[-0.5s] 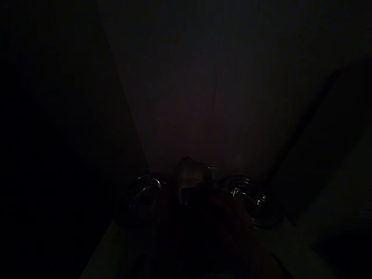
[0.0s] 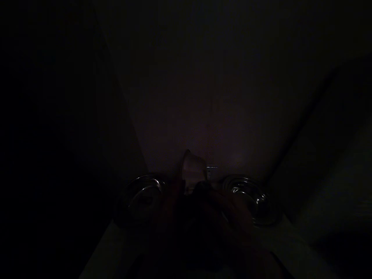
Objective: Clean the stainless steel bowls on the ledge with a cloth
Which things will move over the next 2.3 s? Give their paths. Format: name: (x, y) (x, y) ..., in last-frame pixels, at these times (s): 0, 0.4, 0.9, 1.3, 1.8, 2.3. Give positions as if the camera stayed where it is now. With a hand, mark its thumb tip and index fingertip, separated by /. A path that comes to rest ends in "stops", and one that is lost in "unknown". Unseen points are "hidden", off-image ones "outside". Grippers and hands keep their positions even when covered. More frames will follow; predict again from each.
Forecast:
stainless steel bowl: (193, 178) (204, 187) (204, 185) (199, 200) (204, 199) (206, 201)
dark cloth: (202, 208) (219, 208) (210, 211) (209, 216) (214, 217) (219, 214)
left hand: (177, 178)/(184, 171) (183, 185)/(187, 176) (185, 187)/(190, 179) (188, 188)/(193, 181) (194, 188)/(197, 182) (198, 189)/(200, 183)
right hand: (208, 219)/(199, 204) (225, 197)/(216, 180) (213, 211)/(204, 197) (211, 215)/(202, 201) (216, 211)/(206, 197) (218, 205)/(208, 192)

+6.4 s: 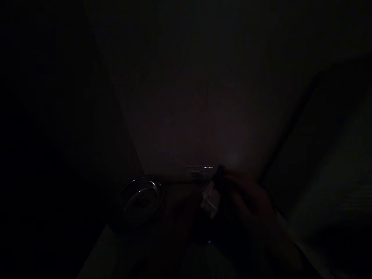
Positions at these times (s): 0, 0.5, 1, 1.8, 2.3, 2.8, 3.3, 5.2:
stainless steel bowl: (203, 200) (211, 202) (206, 202) (205, 201) (207, 201) (201, 204) (205, 203) (195, 194)
dark cloth: (228, 213) (236, 209) (222, 212) (222, 214) (227, 213) (217, 214) (224, 215) (217, 210)
right hand: (231, 187)/(221, 177) (238, 183)/(229, 175) (227, 199)/(214, 188) (225, 195)/(212, 187) (226, 192)/(213, 183) (220, 199)/(207, 189) (223, 194)/(211, 186) (221, 205)/(208, 196)

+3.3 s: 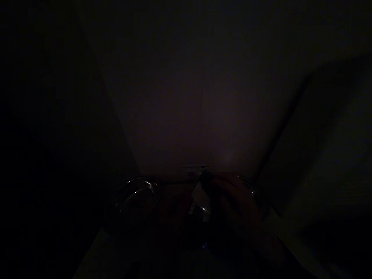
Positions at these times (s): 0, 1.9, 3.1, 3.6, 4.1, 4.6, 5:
stainless steel bowl: (201, 203) (190, 194) hidden (193, 183) (192, 182) (196, 183) (196, 189)
dark cloth: (218, 215) (211, 211) (220, 207) (213, 203) (203, 201) (204, 206) (206, 208)
left hand: (188, 196)/(189, 196) (172, 183)/(176, 188) unknown
right hand: (217, 194)/(206, 187) (215, 205)/(203, 197) (225, 190)/(216, 175) (217, 197)/(209, 179) (201, 225)/(191, 211) (209, 209)/(200, 197) (212, 205)/(203, 195)

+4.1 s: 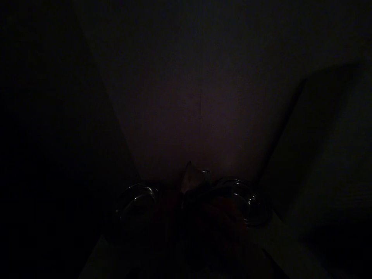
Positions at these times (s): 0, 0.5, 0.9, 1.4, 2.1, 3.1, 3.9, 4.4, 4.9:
stainless steel bowl: (192, 188) (196, 189) (196, 196) (202, 205) (202, 206) (201, 207) (193, 206) (200, 209) (196, 210)
dark cloth: (202, 209) (203, 214) (205, 217) (218, 221) (219, 222) (220, 221) (209, 219) (216, 223) (206, 220)
left hand: (174, 188)/(174, 182) (183, 199)/(183, 205) (178, 199)/(185, 201) (182, 202)/(183, 194) (182, 204)/(183, 194) (182, 203)/(184, 200) (177, 196)/(180, 193) (186, 198)/(188, 190) unknown
right hand: (200, 234)/(190, 220) (209, 217)/(199, 205) (212, 213)/(202, 203) (219, 202)/(206, 195) (218, 199)/(206, 192) (217, 199)/(205, 191) (210, 212)/(197, 201) (211, 209)/(199, 199) (202, 218)/(190, 210)

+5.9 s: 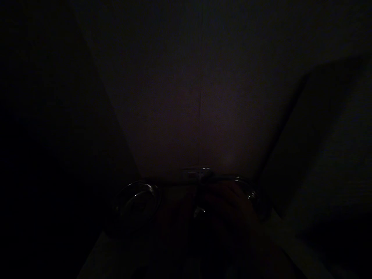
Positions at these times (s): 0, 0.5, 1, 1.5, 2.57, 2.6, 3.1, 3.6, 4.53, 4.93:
stainless steel bowl: (199, 204) (202, 208) (203, 206) (196, 206) (192, 203) (191, 203) (198, 205) (202, 204) (195, 206) (195, 205)
dark cloth: (214, 217) (219, 219) (222, 217) (212, 213) (207, 205) (206, 203) (215, 215) (221, 215) (211, 216) (214, 217)
left hand: (187, 195)/(191, 199) (192, 201)/(194, 211) (189, 199)/(190, 207) (187, 201)/(188, 204) (180, 195)/(181, 199) (179, 195)/(180, 199) (188, 200)/(187, 205) (185, 198)/(187, 204) (178, 192)/(179, 191) (183, 203)/(181, 202)
right hand: (214, 202)/(201, 193) (217, 195)/(205, 187) (220, 190)/(208, 181) (216, 203)/(202, 195) (207, 213)/(195, 207) (207, 213)/(195, 208) (216, 200)/(205, 193) (220, 192)/(210, 185) (213, 199)/(203, 191) (214, 197)/(204, 191)

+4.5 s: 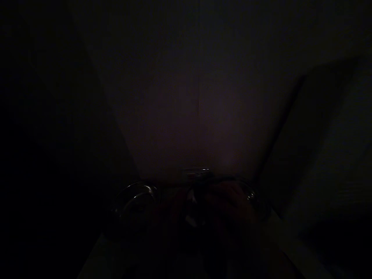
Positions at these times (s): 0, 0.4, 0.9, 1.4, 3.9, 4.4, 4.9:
stainless steel bowl: (194, 208) (194, 207) (196, 205) (193, 206) (191, 199) (195, 200) hidden
dark cloth: (209, 217) (212, 218) (218, 218) (212, 216) (206, 212) (226, 208) (223, 210)
left hand: (177, 194)/(178, 192) (182, 205)/(180, 204) (185, 205)/(181, 205) (183, 206)/(179, 205) (174, 229)/(174, 212) (170, 188)/(175, 186) unknown
right hand: (212, 201)/(202, 192) (213, 198)/(203, 192) (214, 197)/(204, 191) (213, 202)/(204, 195) (204, 213)/(194, 206) (236, 177)/(229, 175) (231, 177)/(224, 176)

